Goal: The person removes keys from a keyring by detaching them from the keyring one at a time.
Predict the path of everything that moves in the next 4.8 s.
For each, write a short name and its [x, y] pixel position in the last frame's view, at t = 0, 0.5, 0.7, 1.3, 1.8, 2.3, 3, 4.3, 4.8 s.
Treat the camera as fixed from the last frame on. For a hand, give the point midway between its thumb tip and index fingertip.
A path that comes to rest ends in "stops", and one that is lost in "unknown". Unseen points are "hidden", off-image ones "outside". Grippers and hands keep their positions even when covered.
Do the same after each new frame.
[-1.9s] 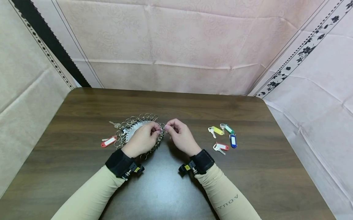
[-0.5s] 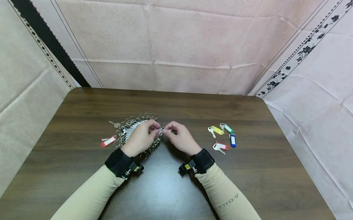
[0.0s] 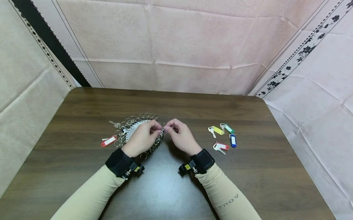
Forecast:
right hand: [164, 128] [164, 129] [163, 130] [164, 129] [165, 127] [164, 129] [164, 128] [165, 127] [188, 127]

